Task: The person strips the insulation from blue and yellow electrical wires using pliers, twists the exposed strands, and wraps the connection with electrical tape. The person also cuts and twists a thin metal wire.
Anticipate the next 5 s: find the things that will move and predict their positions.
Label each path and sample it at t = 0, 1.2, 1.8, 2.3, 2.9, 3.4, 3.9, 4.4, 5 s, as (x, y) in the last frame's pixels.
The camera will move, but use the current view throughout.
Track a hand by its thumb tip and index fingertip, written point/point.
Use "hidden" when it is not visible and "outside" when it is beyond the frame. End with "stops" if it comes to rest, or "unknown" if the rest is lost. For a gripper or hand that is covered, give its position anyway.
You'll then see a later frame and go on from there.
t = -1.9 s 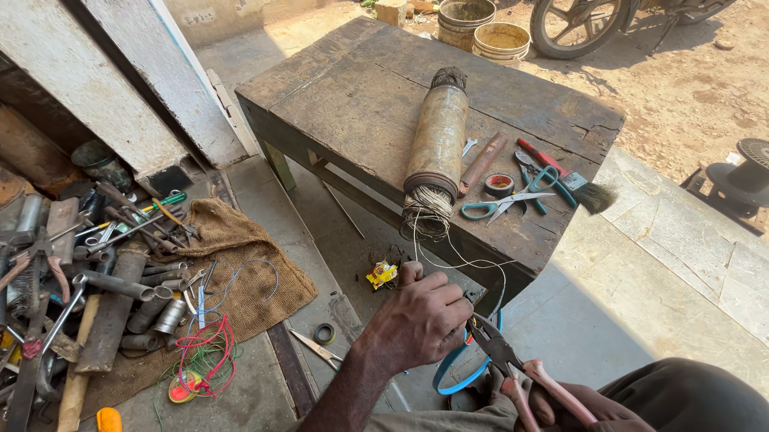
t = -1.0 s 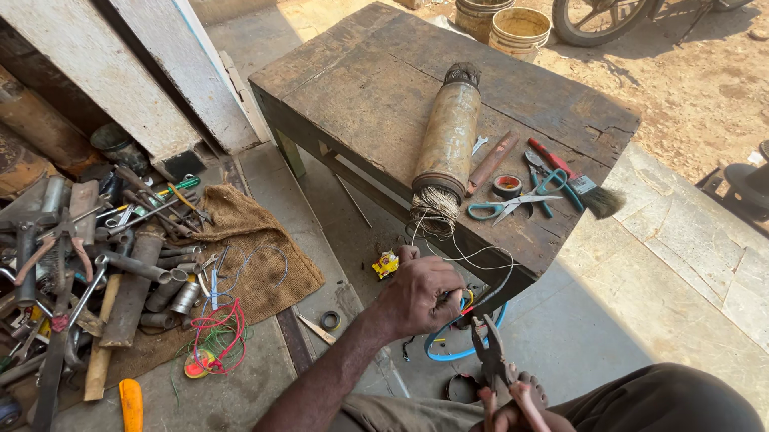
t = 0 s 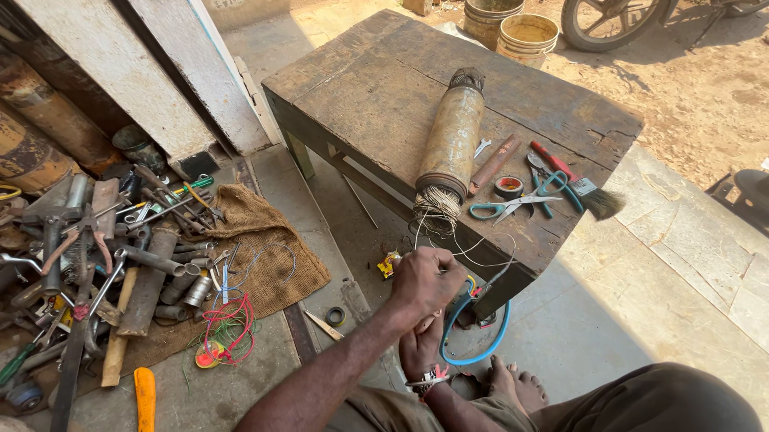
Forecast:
pliers with pink handles: (428, 319) (453, 339) (491, 358) (495, 355) (427, 323) (472, 334) (477, 345) (458, 345) (487, 356)
blue cable with yellow, red and blue cores: (471, 358) (490, 341) (441, 334) (445, 355) (473, 344) (426, 362) (430, 379) (420, 370) (435, 373)
thin white motor lead wire: (418, 232) (424, 232) (417, 229) (418, 233) (415, 228) (421, 237) (409, 264) (405, 266) (424, 267)
left hand: (465, 273)/(457, 286) (475, 284)/(462, 292) (447, 284)/(440, 285) (443, 308)/(431, 308) (453, 267)/(448, 273) (423, 320)/(431, 309) (420, 339)/(429, 329) (408, 332)/(414, 316) (417, 333)/(415, 323)
right hand: (401, 324)/(418, 307) (433, 346)/(441, 322) (524, 384)/(484, 389) (542, 390)/(512, 365) (407, 340)/(412, 327) (472, 395)/(461, 355) (495, 423)/(465, 368) (474, 388)/(449, 349) (502, 387)/(494, 371)

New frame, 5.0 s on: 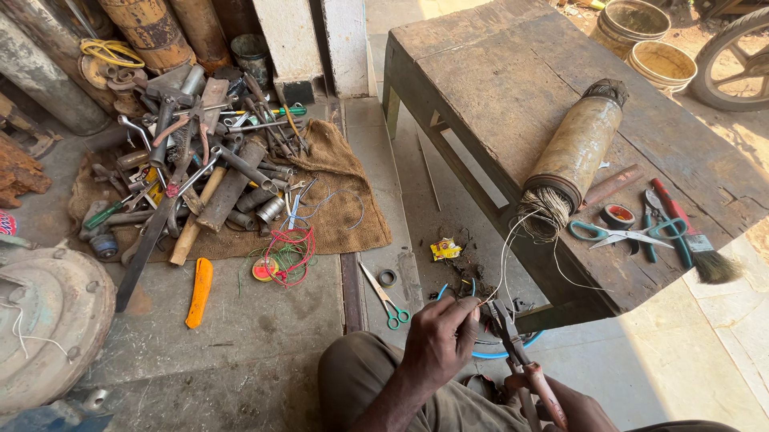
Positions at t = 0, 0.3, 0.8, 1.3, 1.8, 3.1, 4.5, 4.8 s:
pliers with pink handles: (520, 360) (516, 361) (503, 305) (524, 355) (519, 349) (520, 343) (517, 346) (525, 335)
blue cable with yellow, red and blue cores: (483, 354) (489, 356) (468, 380) (481, 358) (491, 361) (479, 375) (474, 394) (461, 388)
thin white motor lead wire: (505, 252) (507, 253) (523, 242) (500, 241) (505, 250) (508, 250) (510, 255) (519, 258)
left hand: (476, 311)/(476, 302) (481, 314)/(476, 314) (492, 292)/(490, 305) (473, 288)/(472, 280) (487, 306)/(484, 290) (483, 299)/(481, 285) (483, 302)/(480, 301) (487, 305)/(491, 316)
right hand: (529, 393)/(520, 377) (526, 395)/(523, 383) (518, 306)/(518, 285) (540, 381)/(520, 368) (534, 405)/(518, 374) (527, 390)/(515, 353) (527, 390)/(515, 365) (540, 358)/(529, 336)

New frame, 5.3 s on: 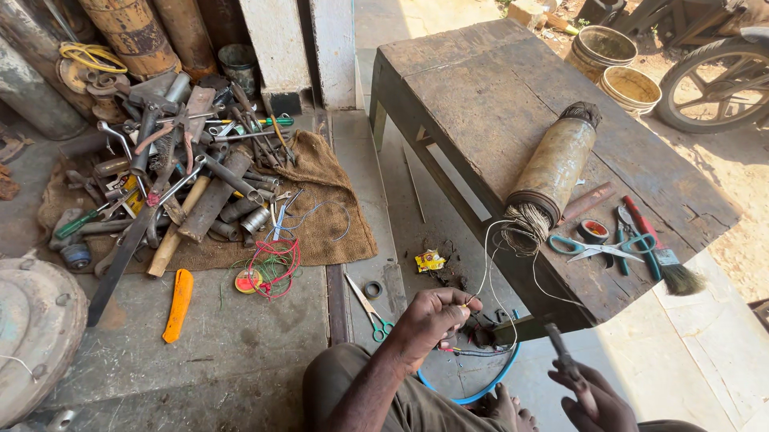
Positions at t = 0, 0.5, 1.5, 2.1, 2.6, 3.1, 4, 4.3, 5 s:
pliers with pink handles: (570, 370) (608, 267) (600, 287) stops
black tape roll with red core: (592, 232) (592, 232) (592, 232) (592, 220) (476, 350) (460, 357) (458, 365) (476, 352) (476, 285)
blue cable with yellow, red and blue cores: (449, 396) (466, 401) (447, 395) (469, 386) (455, 383) (455, 383) (455, 383) (447, 387) (449, 396)
thin white motor lead wire: (487, 256) (490, 263) (488, 258) (467, 270) (472, 270) (472, 270) (472, 270) (454, 265) (483, 270)
left hand: (465, 312)/(477, 312) (460, 317)/(460, 331) (432, 346)/(439, 344) (424, 372)/(418, 342) (458, 349)/(454, 334) (447, 350)/(442, 346) (440, 344)/(434, 349) (424, 329)/(423, 307) (446, 336)/(452, 340)
right hand: (569, 389)/(560, 367) (591, 294)/(611, 295) (475, 326)/(456, 312) (583, 235)/(587, 225) (476, 381)/(480, 357) (453, 387)/(471, 370) (456, 398)/(478, 380) (474, 358)/(481, 365) (488, 280)/(473, 280)

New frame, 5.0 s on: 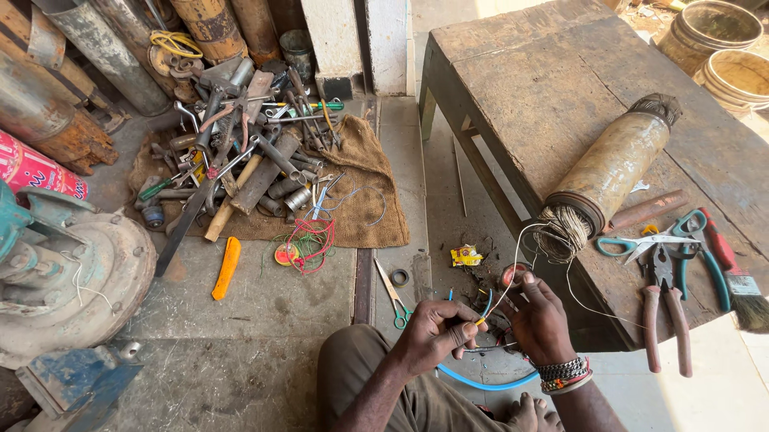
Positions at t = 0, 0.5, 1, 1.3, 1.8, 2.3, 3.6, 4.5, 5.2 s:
black tape roll with red core: (517, 278) (486, 314) (480, 317) (479, 318) (480, 319) (481, 320) (490, 327) stops
blue cable with yellow, red and blue cores: (463, 379) (456, 380) (456, 384) (456, 385) (456, 386) (468, 383) (457, 385) (458, 392) (458, 394)
thin white motor lead wire: (515, 258) (523, 255) (521, 258) (520, 258) (521, 258) (523, 263) (531, 268) (524, 269) (524, 270)
left hand: (475, 324)/(481, 329) (470, 306)/(466, 302) (466, 310)/(466, 293) (466, 311)/(473, 294) (466, 313)/(474, 295) (466, 314)/(473, 299) (487, 307)/(475, 310) (472, 318)/(475, 300) (477, 318)/(483, 304)
right hand: (532, 274)/(515, 273) (486, 325)/(483, 314) (483, 333)/(479, 318) (484, 337)/(479, 320) (484, 338)/(478, 322) (480, 340)/(476, 323) (486, 346)/(489, 325) (495, 335)/(491, 320) (498, 339)/(493, 320)

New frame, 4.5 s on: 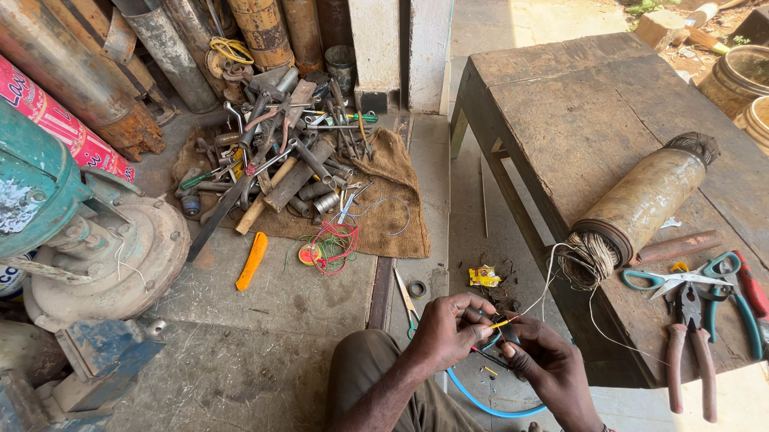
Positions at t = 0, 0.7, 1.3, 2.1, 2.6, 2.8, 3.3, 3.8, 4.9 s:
black tape roll with red core: (505, 338) (509, 338) (517, 310) (506, 352) (513, 333) (507, 300) (495, 346) (520, 339) (513, 351)
blue cable with yellow, red and blue cores: (471, 396) (471, 397) (484, 399) (479, 397) (473, 396) (486, 399) (487, 392) (479, 396) (481, 387)
left hand: (488, 330)/(492, 313) (494, 329)/(501, 316) (494, 329)/(491, 330) (485, 332)/(485, 328) (489, 318)/(485, 317) (490, 330)/(485, 332) (483, 328)/(481, 324) (494, 318)/(490, 316) (493, 326)/(499, 321)
right hand: (509, 351)/(507, 336) (512, 355)/(509, 336) (510, 345)/(549, 315) (532, 342)/(517, 318) (508, 349)/(514, 313) (512, 323)/(518, 282) (506, 330)/(505, 321) (508, 347)/(522, 315) (520, 347)/(519, 323)

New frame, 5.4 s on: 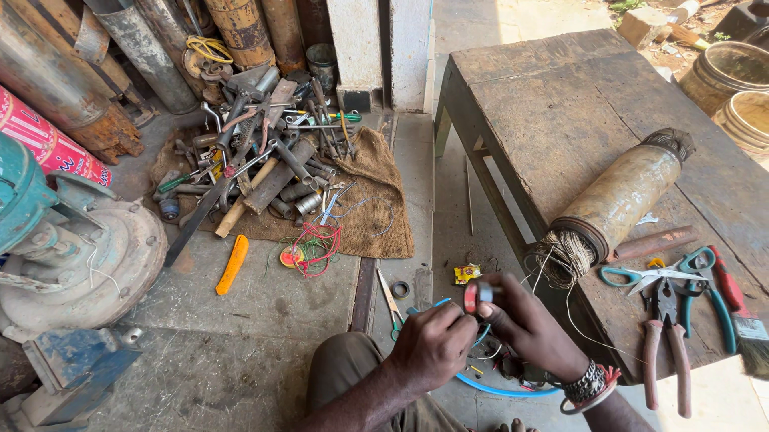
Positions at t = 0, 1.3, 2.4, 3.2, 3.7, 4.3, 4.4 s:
black tape roll with red core: (478, 298) (478, 302) (504, 294) (491, 353) (502, 349) (508, 311) (503, 298)
blue cable with yellow, red and blue cores: (478, 385) (478, 390) (477, 394) (471, 380) (463, 380) (471, 389) (475, 390)
left hand: (471, 330)/(465, 333) (482, 335)/(474, 336) (480, 333)/(476, 331) (477, 326)/(478, 327) (470, 315)/(480, 318) (477, 328)/(469, 327) (481, 334)/(472, 332)
right hand: (481, 308)/(481, 290) (485, 296)/(485, 294) (507, 322)/(517, 280) (506, 354)/(494, 330) (502, 360)/(497, 329) (505, 336)/(515, 288) (507, 316)/(510, 281)

